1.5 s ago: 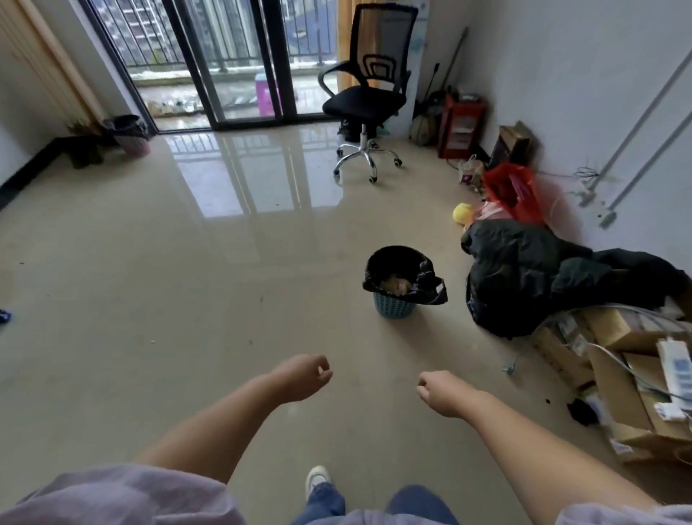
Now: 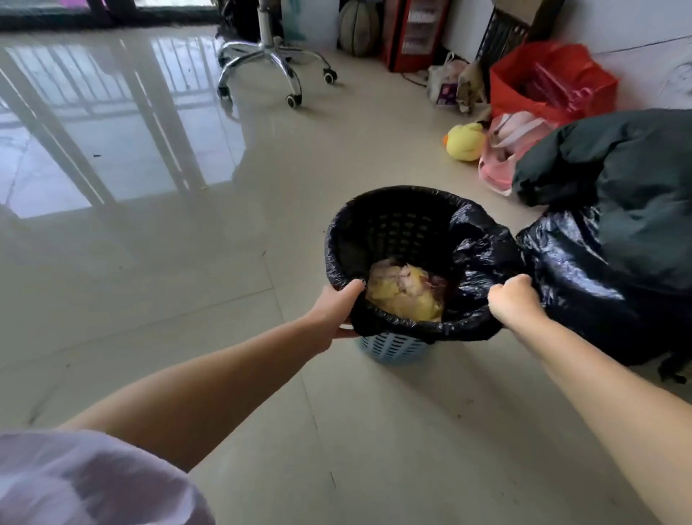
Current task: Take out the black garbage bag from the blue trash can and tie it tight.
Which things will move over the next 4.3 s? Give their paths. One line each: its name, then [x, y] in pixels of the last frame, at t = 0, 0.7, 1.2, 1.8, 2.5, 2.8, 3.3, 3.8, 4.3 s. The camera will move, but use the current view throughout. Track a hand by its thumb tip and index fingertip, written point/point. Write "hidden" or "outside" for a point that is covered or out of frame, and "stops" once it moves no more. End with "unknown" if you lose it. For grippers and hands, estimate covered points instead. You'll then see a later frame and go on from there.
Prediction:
black garbage bag: [419, 263] [344, 251] [343, 252] [341, 243] [338, 255] [339, 247] [337, 297] [330, 300] [339, 306]
blue plastic trash can: [395, 330] [340, 318] stops
left hand: [364, 286]/[363, 289] [267, 273]/[269, 302] [246, 269]/[243, 278] [333, 231]/[346, 226] [298, 209]/[305, 224] [361, 290]/[360, 281] [301, 323]/[297, 294] [253, 241]/[267, 245] [303, 278]/[325, 223]
right hand: [503, 292]/[516, 291] [423, 259]/[415, 266] [424, 278]/[425, 277] [322, 254]/[328, 234] [381, 248]/[367, 235] [325, 244]/[317, 272] [363, 246]/[358, 228] [348, 260]/[332, 240] [342, 274]/[329, 267]

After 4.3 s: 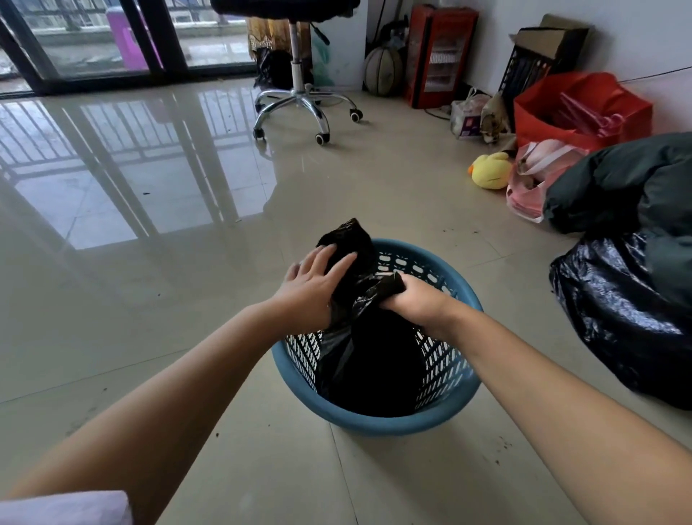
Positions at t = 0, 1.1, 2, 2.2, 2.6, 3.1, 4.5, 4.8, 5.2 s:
black garbage bag: [365, 336] [403, 197] [404, 367] [404, 357] [397, 345] [371, 367] [378, 384] stops
blue plastic trash can: [377, 344] [349, 316] [322, 233] stops
left hand: [329, 306]/[351, 252] [280, 301]/[281, 306] [400, 308]/[390, 298] [356, 288]/[367, 288] [306, 212]/[318, 183] [419, 243]/[447, 216] [382, 283]/[397, 301] [377, 297]/[390, 294] [369, 275]/[379, 276]
right hand: [368, 303]/[355, 296] [455, 132]/[454, 116] [393, 304]/[386, 288] [402, 290]/[401, 286] [410, 244]/[403, 235] [361, 277]/[383, 293] [385, 287]/[386, 278] [391, 290]/[385, 282] [393, 265]/[384, 271]

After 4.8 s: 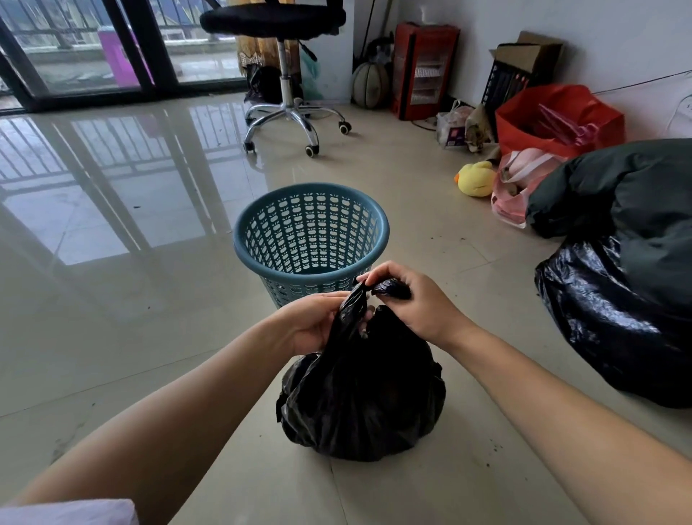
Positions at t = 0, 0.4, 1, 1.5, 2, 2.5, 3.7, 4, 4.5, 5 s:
black garbage bag: [362, 390] [363, 386] [355, 383] [348, 389] [352, 391] [367, 357] hidden hidden hidden hidden
left hand: [362, 303]/[375, 300] [354, 281]/[364, 282] [235, 353]/[225, 368] [336, 301]/[359, 293] [366, 315]/[362, 333] [358, 309]/[339, 318] unknown
right hand: [374, 295]/[368, 287] [376, 271]/[368, 277] [473, 359]/[478, 395] [397, 268]/[389, 271] [378, 318]/[388, 324] [399, 327]/[410, 340] unknown

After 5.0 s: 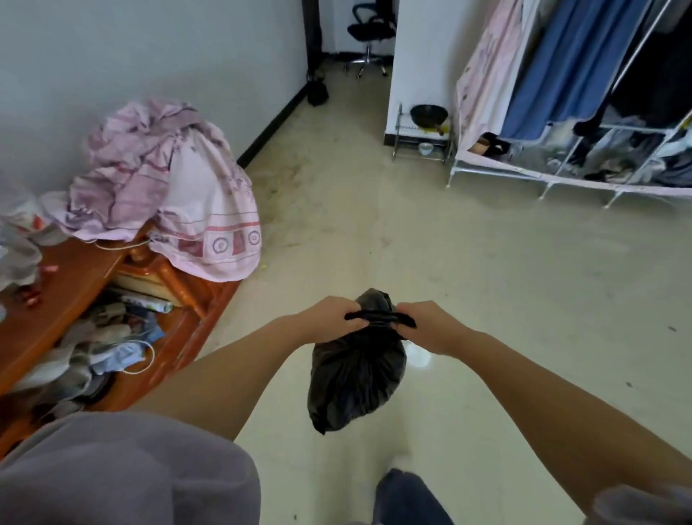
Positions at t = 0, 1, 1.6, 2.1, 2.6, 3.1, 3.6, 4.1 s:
black garbage bag: [357, 366] [356, 115] [356, 67] [343, 41] [335, 32] [326, 23] [314, 30] [303, 66]
left hand: [366, 320]/[351, 327] [354, 101]/[349, 102] [350, 55]/[346, 55] [339, 36]/[336, 33] [333, 25]/[329, 26] [322, 21]/[320, 22] [301, 28]/[301, 32] [280, 45]/[278, 50]
right hand: [394, 324]/[401, 329] [369, 99]/[371, 103] [361, 54]/[362, 57] [346, 30]/[349, 36] [338, 21]/[342, 24] [327, 15]/[331, 18] [312, 28]/[316, 27] [304, 63]/[307, 64]

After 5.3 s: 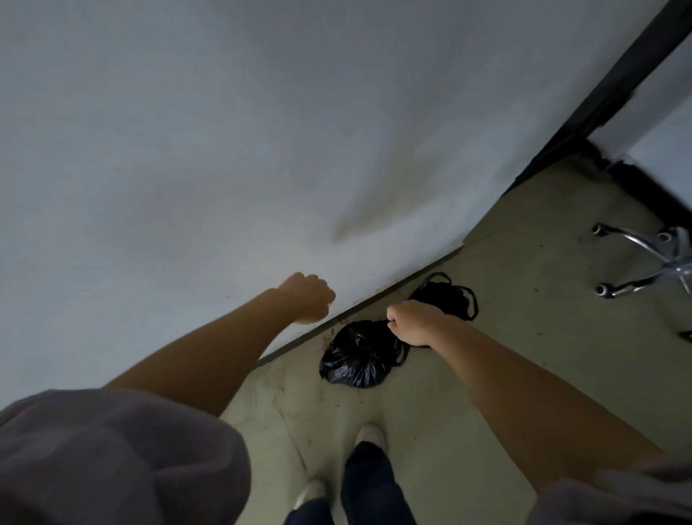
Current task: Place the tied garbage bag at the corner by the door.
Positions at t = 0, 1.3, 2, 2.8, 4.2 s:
left hand: [327, 299]/[327, 297] outside unknown
right hand: [389, 319]/[401, 329] outside unknown

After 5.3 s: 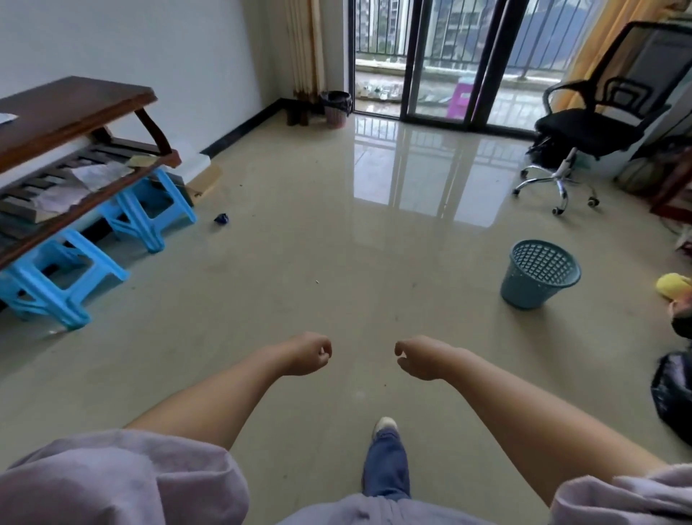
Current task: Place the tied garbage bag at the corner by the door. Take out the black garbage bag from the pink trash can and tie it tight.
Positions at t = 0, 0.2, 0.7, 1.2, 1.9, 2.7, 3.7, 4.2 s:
left hand: [325, 352]/[328, 354] [335, 280]/[338, 286] [323, 179]/[326, 185] [322, 124]/[324, 131] [294, 74]/[297, 81] [305, 45]/[306, 50] [325, 81]/[326, 82] [321, 104]/[325, 108]
right hand: [400, 355]/[397, 349] [401, 281]/[400, 280] [367, 177]/[367, 179] [355, 127]/[357, 129] [326, 77]/[327, 81] [328, 52]/[331, 56] [341, 86]/[341, 90] [346, 107]/[343, 112]

